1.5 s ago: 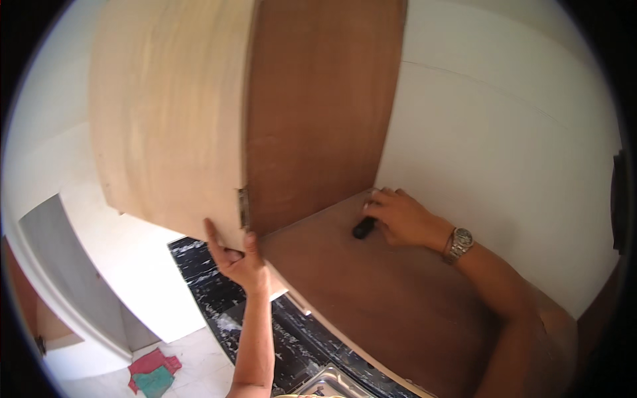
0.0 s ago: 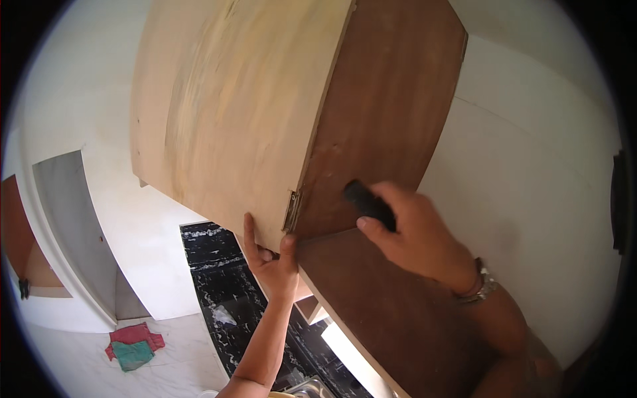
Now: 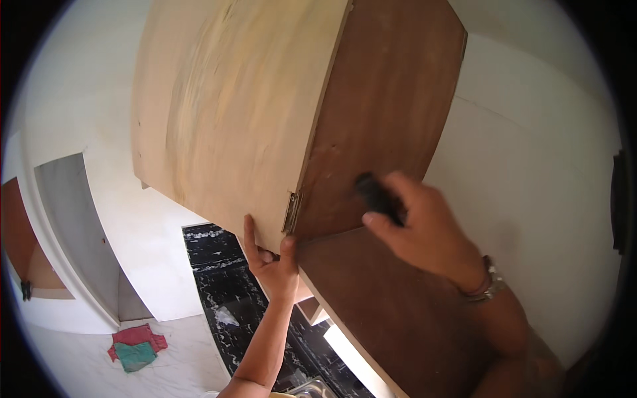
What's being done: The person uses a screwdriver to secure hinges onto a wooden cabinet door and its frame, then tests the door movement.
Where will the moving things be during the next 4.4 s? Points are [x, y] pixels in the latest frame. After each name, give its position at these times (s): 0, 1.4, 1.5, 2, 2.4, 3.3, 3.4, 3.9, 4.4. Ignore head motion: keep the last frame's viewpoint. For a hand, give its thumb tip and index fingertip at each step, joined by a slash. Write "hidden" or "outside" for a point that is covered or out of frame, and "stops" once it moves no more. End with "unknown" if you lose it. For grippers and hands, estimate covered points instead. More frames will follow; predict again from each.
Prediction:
black and yellow screwdriver: [376, 196] [360, 254] [359, 253] [359, 255] [359, 255] [360, 256] [362, 255] [353, 263] [375, 265]
light plywood cabinet door: [244, 117] [245, 120] [246, 119] [245, 117] [246, 116] [250, 109] [250, 111] [246, 105] [242, 94]
left hand: [290, 238]/[247, 217] [292, 238]/[247, 217] [292, 238]/[246, 217] [292, 239]/[246, 218] [292, 239]/[247, 217] [287, 241]/[242, 226] [288, 241]/[242, 226] [283, 242]/[238, 227] [284, 241]/[242, 222]
right hand: [376, 213]/[385, 192] [377, 295]/[371, 256] stops

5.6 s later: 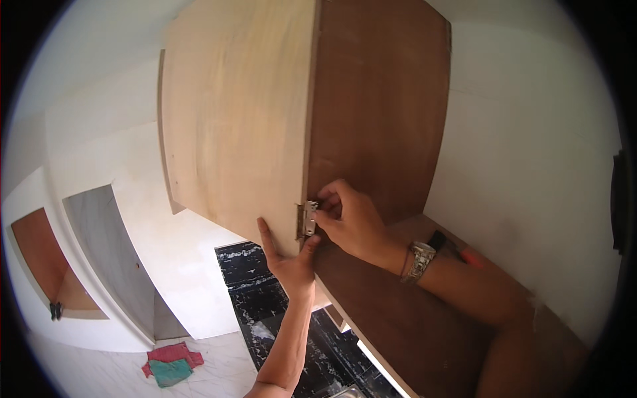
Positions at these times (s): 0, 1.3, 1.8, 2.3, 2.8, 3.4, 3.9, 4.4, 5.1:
light plywood cabinet door: [249, 119] [249, 129] [253, 122] [246, 129] [249, 139] [249, 143] [252, 143] [257, 153] [254, 150]
left hand: [316, 237]/[261, 220] [313, 240]/[260, 225] [311, 249]/[260, 232] [312, 261]/[257, 248] [321, 267]/[262, 256] [313, 266]/[258, 251] [309, 251]/[261, 235] [314, 236]/[265, 225] [311, 235]/[264, 225]
right hand: [316, 212]/[322, 201] [317, 218]/[320, 204] [320, 218]/[321, 212] [322, 231]/[319, 219] [324, 232]/[326, 220] [318, 228]/[320, 218] [319, 222]/[320, 216] [323, 209]/[325, 202] [316, 217]/[320, 211]

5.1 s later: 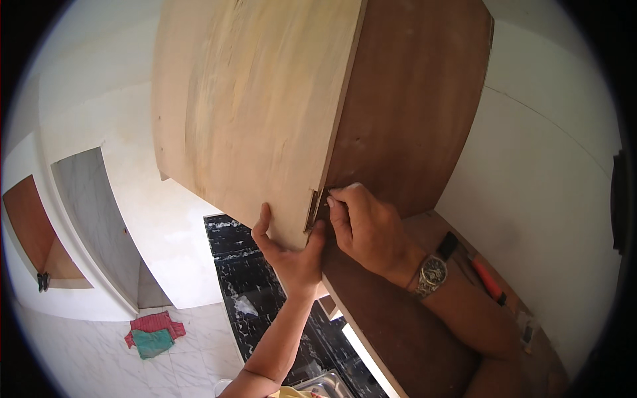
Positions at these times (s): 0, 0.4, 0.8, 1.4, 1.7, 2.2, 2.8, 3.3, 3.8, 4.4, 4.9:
black and yellow screwdriver: [422, 265] [422, 265] [422, 265] [422, 265] [422, 265] [433, 251] [408, 248] [405, 250] [403, 251] [396, 255] [401, 253]
light plywood cabinet door: [261, 114] [267, 109] [267, 110] [262, 118] [258, 115] [258, 114] [267, 126] [273, 132] stops
right hand: [332, 205]/[337, 198] [331, 203]/[340, 194] [332, 203]/[343, 200] [342, 201]/[361, 191] [451, 275]/[462, 254] [463, 298]/[468, 265] [444, 310]/[441, 271] [442, 312]/[436, 274] [438, 314]/[431, 277] [428, 320]/[410, 296] [438, 315]/[423, 289]

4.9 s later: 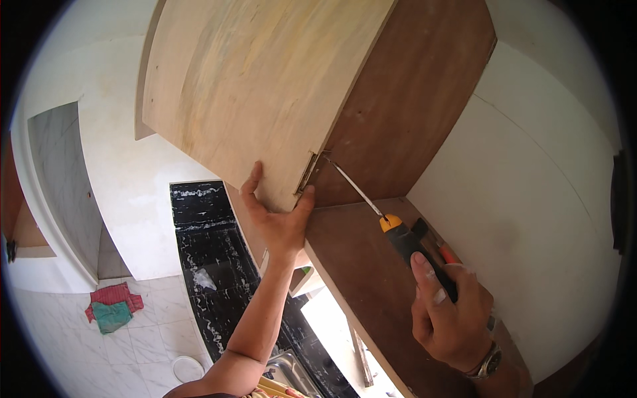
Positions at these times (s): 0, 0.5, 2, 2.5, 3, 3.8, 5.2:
black and yellow screwdriver: [391, 224] [398, 211] [371, 232] [377, 226] [372, 230] [383, 231] [383, 234]
light plywood cabinet door: [272, 94] [272, 93] hidden [260, 58] [263, 61] [265, 58] [266, 83]
right hand: [422, 286]/[413, 257] [440, 267]/[437, 230] [398, 289]/[407, 261] [409, 271]/[417, 241] [400, 274]/[413, 257] [409, 268]/[417, 237] [399, 272]/[411, 234]

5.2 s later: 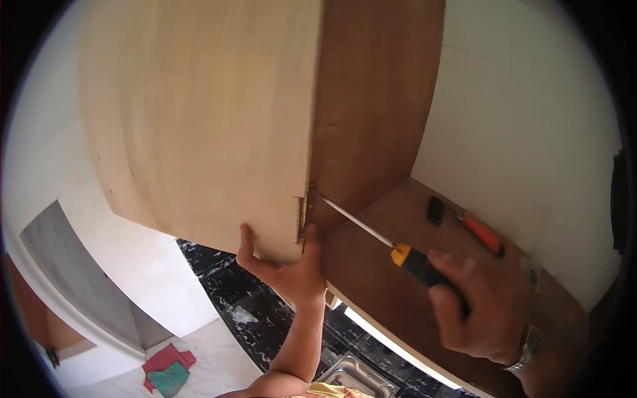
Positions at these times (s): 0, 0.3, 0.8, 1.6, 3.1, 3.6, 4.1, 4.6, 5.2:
black and yellow screwdriver: [402, 256] [404, 246] [415, 249] [426, 248] [395, 255] [391, 247] [397, 244] [413, 234] [410, 238]
light plywood cabinet door: [214, 124] [223, 127] [245, 126] [247, 124] [212, 111] [205, 103] [212, 115] [224, 131] [232, 131]
left hand: [309, 226]/[241, 227] [311, 224]/[245, 224] [318, 227]/[253, 226] [322, 229]/[258, 226] [302, 230]/[236, 229] [299, 228]/[234, 227] [305, 228]/[237, 229] [312, 229]/[244, 227] [315, 229]/[249, 228]
right hand: [431, 291]/[434, 250] [439, 279]/[424, 249] [436, 295]/[436, 248] [443, 283]/[443, 252] [434, 290]/[413, 261] [423, 287]/[406, 245] [427, 280]/[416, 225] [438, 273]/[427, 225] [434, 283]/[427, 236]

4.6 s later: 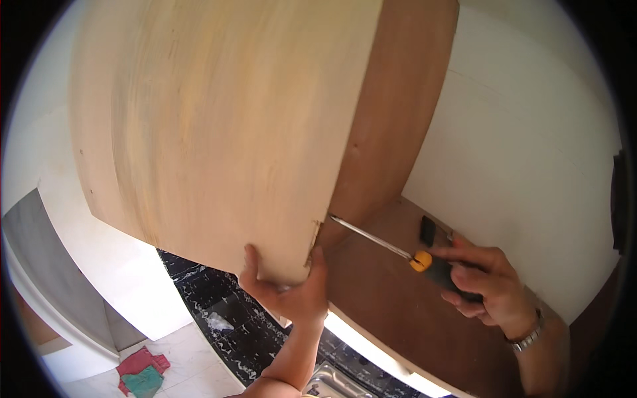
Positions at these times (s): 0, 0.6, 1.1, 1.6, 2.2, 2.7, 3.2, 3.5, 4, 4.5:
black and yellow screwdriver: [422, 262] [419, 266] [408, 280] [407, 273] [408, 266] [415, 266] [419, 270] [403, 265] [406, 263] [410, 262]
light plywood cabinet door: [229, 139] [238, 140] [225, 132] [211, 105] [202, 115] [201, 138] [208, 132] [202, 120] [203, 133] [204, 133]
small metal screw: hidden hidden [332, 217] [339, 217] [353, 225] [357, 238] [371, 240] [366, 234] [354, 230] [350, 230]
left hand: [314, 250]/[245, 245] [317, 249]/[250, 247] [312, 250]/[244, 249] [303, 249]/[235, 247] [304, 243]/[235, 239] [307, 243]/[240, 235] [313, 238]/[245, 232] [304, 238]/[238, 234] [300, 241]/[232, 237] [302, 243]/[234, 239]
right hand: [443, 298]/[435, 254] [439, 307]/[437, 265] [429, 317]/[421, 289] [439, 310]/[425, 282] [431, 307]/[422, 276] [445, 293]/[431, 263] [443, 296]/[432, 260] [437, 303]/[417, 275] [434, 299]/[418, 263] [434, 289]/[418, 253]

